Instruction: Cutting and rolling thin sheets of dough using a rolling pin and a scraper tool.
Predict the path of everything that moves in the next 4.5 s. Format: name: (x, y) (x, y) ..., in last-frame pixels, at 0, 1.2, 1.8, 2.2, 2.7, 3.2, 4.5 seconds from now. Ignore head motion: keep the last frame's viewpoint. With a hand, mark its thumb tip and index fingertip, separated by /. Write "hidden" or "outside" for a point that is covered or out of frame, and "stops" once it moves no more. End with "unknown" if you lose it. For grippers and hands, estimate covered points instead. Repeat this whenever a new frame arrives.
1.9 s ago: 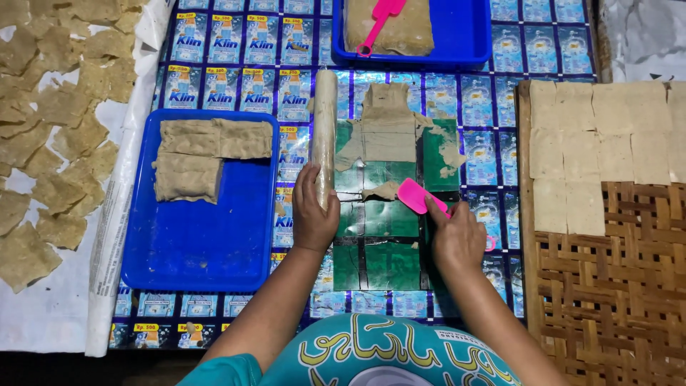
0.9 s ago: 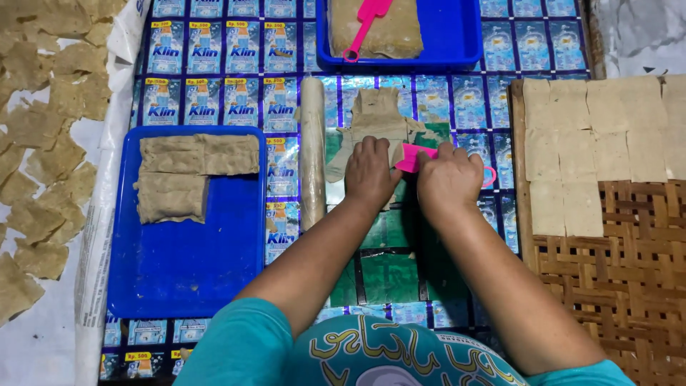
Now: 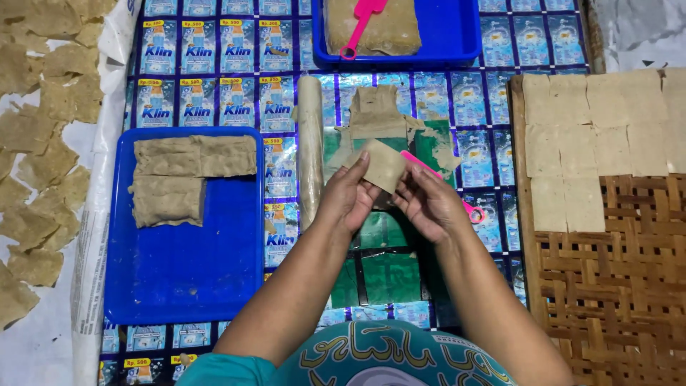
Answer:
pink plastic spatula: (437, 180) (437, 180) (437, 180) (437, 180) (437, 180) (417, 174) (374, 92)
thin square dough sheet: (383, 165) (615, 168) (612, 193) (612, 193) (592, 198) stops
partly flattened dough lump: (375, 107) (375, 107) (375, 107) (375, 107) (375, 107) (375, 107) (350, 109)
left hand: (365, 154)/(368, 152) (468, 276)/(477, 271) (473, 277)/(481, 273) (474, 277)/(480, 273) (471, 277)/(477, 273) (414, 244)/(421, 233) (343, 117)/(336, 98)
right hand: (414, 169)/(402, 163) (639, 178)/(649, 182) (629, 212)/(638, 217) (629, 213)/(636, 220) (623, 229)/(633, 228) (432, 193)/(436, 178) (376, 126)/(380, 108)

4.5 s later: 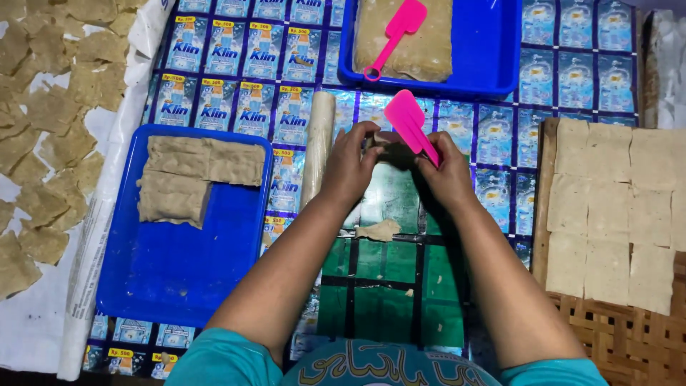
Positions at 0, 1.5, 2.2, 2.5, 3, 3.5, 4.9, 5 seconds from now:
plastic-wrapped rolling pin: (317, 153) (393, 156) (388, 164) (387, 170) (384, 179) (383, 184) (393, 166) (392, 168)
pink plastic spatula: (419, 136) hidden (476, 193) stops
left hand: (382, 151)/(377, 132) (378, 176)/(389, 140) (364, 118)/(354, 136) (359, 132)/(351, 134) (357, 157)/(349, 142) (359, 172)/(349, 153) (367, 149)/(356, 124) (369, 156)/(359, 130)
right hand: (415, 162)/(421, 144) (432, 125)/(446, 134) (427, 140)/(436, 152) (426, 150)/(433, 151) (422, 173)/(428, 145) (414, 187)/(427, 159) (436, 155)/(446, 127) (435, 160)/(445, 132)

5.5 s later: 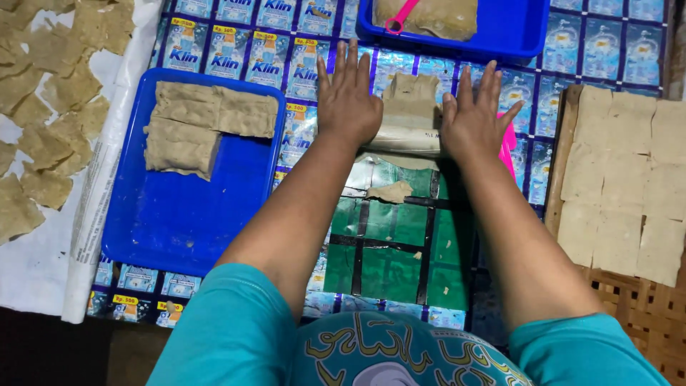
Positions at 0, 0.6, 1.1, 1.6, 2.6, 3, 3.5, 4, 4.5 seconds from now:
plastic-wrapped rolling pin: (401, 138) (398, 139) (399, 192) (403, 133) (398, 169) (398, 183) (330, 124) (337, 129) (339, 126)
pink plastic spatula: (508, 152) (508, 152) (508, 152) (508, 152) (508, 152) (502, 158) (507, 155) (432, 238) (430, 212)
left hand: (370, 96)/(361, 54) (371, 89)/(353, 53) (375, 181)/(371, 149) (373, 146)/(372, 112) (365, 162)/(360, 128) (359, 202)/(352, 176) (334, 182)/(310, 157) (338, 186)/(319, 161) (338, 186)/(320, 162)
right hand: (448, 96)/(467, 70) (440, 91)/(456, 63) (427, 202)/(452, 163) (445, 160)/(440, 122) (427, 182)/(450, 143) (503, 156)/(509, 157) (504, 162)/(537, 141) (436, 219)/(447, 218) (440, 199)/(450, 199)

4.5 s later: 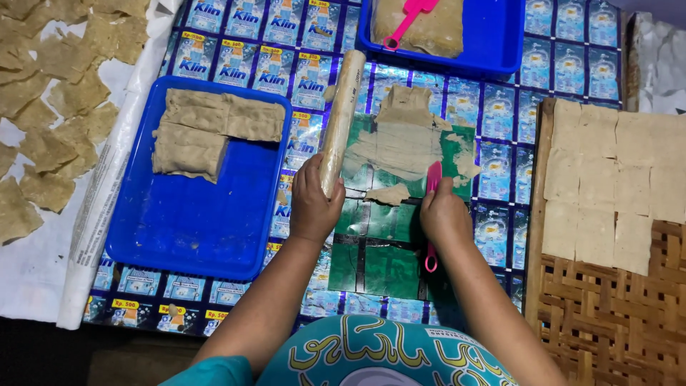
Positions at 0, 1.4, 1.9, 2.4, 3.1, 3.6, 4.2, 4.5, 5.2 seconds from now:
pink plastic spatula: (433, 195) (374, 200) (374, 174) (379, 136) (468, 167) (453, 163) (427, 148) (466, 137) (429, 124)
right hand: (432, 194)/(440, 194) (380, 197)/(386, 194) (382, 173)/(389, 173) (386, 139)/(393, 138) (468, 175)/(467, 167) (447, 167)/(448, 165) (421, 159)/(422, 152) (461, 138)/(463, 133) (427, 126)/(428, 128)

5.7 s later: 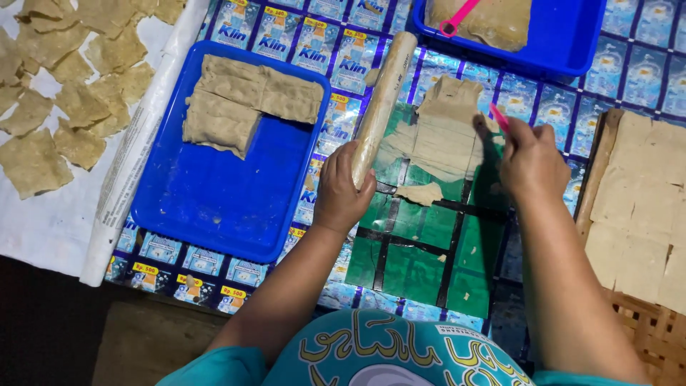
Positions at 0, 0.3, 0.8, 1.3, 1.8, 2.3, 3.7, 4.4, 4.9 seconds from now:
pink plastic spatula: (507, 129) (502, 214) (506, 160) (498, 200) (446, 205) (498, 215) (542, 221) stops
thin square dough sheet: (444, 144) (444, 144) (444, 144) (444, 144) (444, 144) (444, 144) (449, 133) (594, 286) outside
left hand: (370, 171)/(357, 144) (371, 171)/(359, 144) (371, 173)/(359, 146) (370, 174)/(358, 145) (370, 175)/(358, 148) (385, 189)/(377, 163) (456, 120)/(451, 119) (554, 271)/(546, 264) (566, 302)/(562, 294)
right hand: (508, 150)/(505, 133) (500, 223)/(484, 207) (510, 164)/(498, 159) (495, 201)/(497, 209) (447, 215)/(450, 214) (506, 225)/(491, 209) (505, 162)/(479, 155) (634, 298)/(638, 291) outside

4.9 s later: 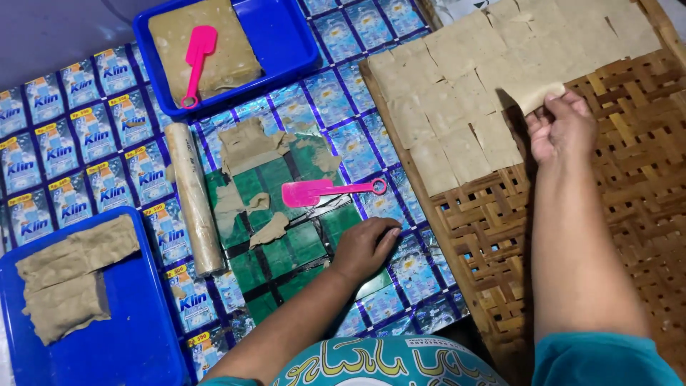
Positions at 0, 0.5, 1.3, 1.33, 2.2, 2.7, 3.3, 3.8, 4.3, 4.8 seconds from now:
plastic-wrapped rolling pin: (194, 199) (194, 199) (194, 199) (194, 199) (194, 199) (194, 199) (194, 199) (177, 181) (251, 177) (245, 149)
pink plastic spatula: (328, 191) (328, 191) (328, 191) (328, 191) (306, 160) (257, 123) (255, 124) (343, 149) hidden hidden
thin square dough sheet: (533, 95) (532, 121) (531, 128) (520, 131) (520, 131) (520, 131) (520, 131) (520, 131) (520, 131) hidden
partly flattened dough lump: (249, 145) (249, 145) (249, 145) (249, 145) (249, 145) (253, 141) (245, 151) (222, 150) stops
left hand: (396, 233)/(395, 228) (398, 232)/(397, 226) (397, 232)/(395, 227) (397, 232)/(395, 227) (226, 195)/(228, 182) (237, 154)/(226, 139) (240, 158)/(228, 147) (204, 214)/(152, 195) (244, 198)/(230, 163) (198, 131)/(195, 141)
right hand: (552, 98)/(562, 93) (551, 137)/(558, 130) (555, 151)/(560, 143) (556, 152)/(562, 144) (336, 168)/(328, 156) (286, 137)/(274, 131) (288, 139)/(276, 130) (353, 166)/(366, 145) (260, 144)/(277, 136) (266, 106)/(282, 112)

